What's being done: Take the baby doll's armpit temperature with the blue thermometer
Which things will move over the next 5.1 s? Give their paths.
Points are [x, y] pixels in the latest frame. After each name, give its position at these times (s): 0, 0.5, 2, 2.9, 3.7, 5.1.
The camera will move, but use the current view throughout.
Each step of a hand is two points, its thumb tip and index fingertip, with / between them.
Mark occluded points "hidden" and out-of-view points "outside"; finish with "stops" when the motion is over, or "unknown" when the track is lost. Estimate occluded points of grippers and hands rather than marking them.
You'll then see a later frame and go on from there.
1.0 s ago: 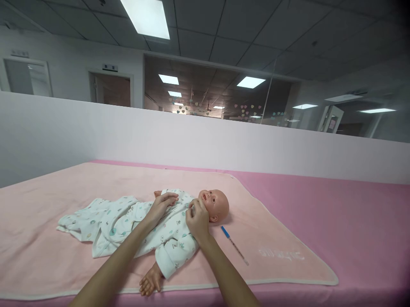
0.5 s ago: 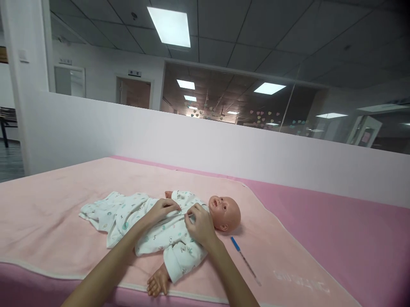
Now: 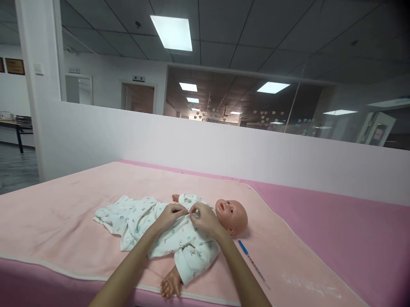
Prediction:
left hand: [188, 211]/[189, 218] [187, 220]/[191, 219] [188, 213]/[189, 213] [177, 207]/[181, 214] [172, 222]/[179, 220] [174, 217]/[178, 216]
right hand: [193, 216]/[190, 216] [193, 217]/[190, 216] [194, 214]/[189, 214] [177, 221]/[176, 218] [179, 218]/[179, 218] [181, 216]/[182, 216]

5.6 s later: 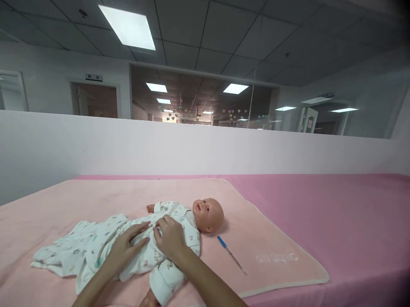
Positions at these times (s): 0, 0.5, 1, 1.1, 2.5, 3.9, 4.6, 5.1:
blue-capped glass thermometer: [231, 254] [231, 254] [210, 236] [190, 229] [177, 198] [226, 256] stops
left hand: [149, 236]/[151, 223] [147, 235]/[150, 228] [158, 229]/[162, 218] [169, 218]/[174, 208] [162, 217]/[167, 216] [179, 216]/[183, 214] [171, 206]/[176, 210] [163, 227]/[169, 221]
right hand: [157, 228]/[157, 228] [232, 256]/[233, 252] [227, 245]/[224, 248] [206, 230]/[204, 234] [186, 214]/[184, 205] [182, 214]/[174, 211] [184, 221]/[176, 213] [171, 225]/[169, 223]

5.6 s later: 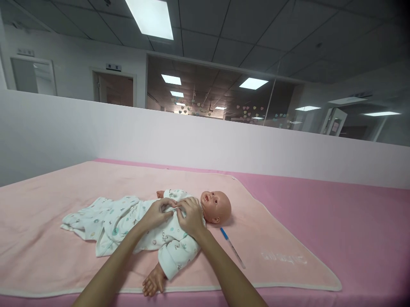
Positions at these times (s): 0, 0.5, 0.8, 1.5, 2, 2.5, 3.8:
left hand: [172, 212]/[176, 208] [174, 207]/[175, 207] [175, 207]/[177, 206] [162, 214]/[163, 213] [156, 215]/[157, 216] [157, 212]/[157, 215] [158, 210]/[156, 214]

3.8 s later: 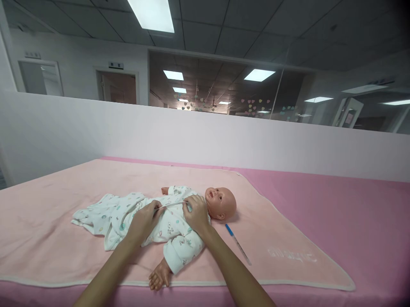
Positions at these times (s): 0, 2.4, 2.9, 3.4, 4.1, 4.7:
blue-capped glass thermometer: [238, 243] [238, 243] [237, 243] [222, 217] hidden hidden

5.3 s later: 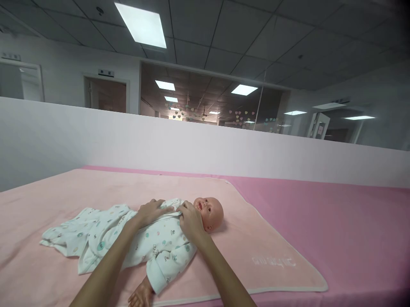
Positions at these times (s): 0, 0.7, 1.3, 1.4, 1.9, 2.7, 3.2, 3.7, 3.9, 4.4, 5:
left hand: [168, 206]/[166, 205] [170, 208]/[164, 203] [170, 206]/[165, 203] [170, 206]/[165, 203] [170, 207]/[165, 203] [169, 204]/[165, 201] [167, 199]/[166, 198] [173, 206]/[172, 211] [171, 200]/[172, 206] [172, 200]/[174, 206] [181, 214]/[180, 218]
right hand: [185, 217]/[176, 213] [210, 192]/[207, 200] [211, 200]/[206, 202] [211, 201]/[207, 201] [213, 200]/[208, 201] [223, 195]/[218, 198] [173, 219]/[171, 221] [177, 215]/[174, 214] [176, 214]/[175, 210] [178, 208]/[176, 208] [206, 191]/[203, 188]

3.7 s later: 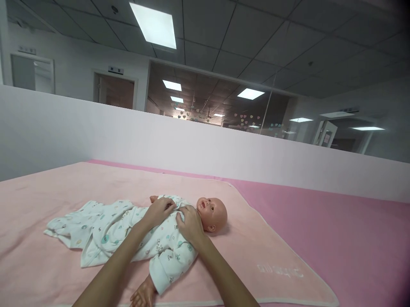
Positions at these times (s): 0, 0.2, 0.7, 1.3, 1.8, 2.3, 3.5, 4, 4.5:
blue-capped glass thermometer: hidden hidden hidden [197, 195] [183, 196] [177, 198] [226, 253] stops
left hand: [177, 204]/[176, 210] [176, 199]/[176, 205] [177, 199]/[178, 205] [185, 214]/[185, 217] [168, 193]/[169, 194] [164, 191]/[164, 197] [184, 208]/[189, 205] [184, 202]/[187, 207] [188, 211]/[192, 208]
right hand: [180, 214]/[178, 214] [180, 213]/[179, 209] [182, 207]/[179, 207] [213, 192]/[210, 188] [198, 199]/[194, 196] [192, 200]/[188, 200] [187, 210]/[183, 209] [190, 212]/[185, 203] [189, 210]/[189, 203]

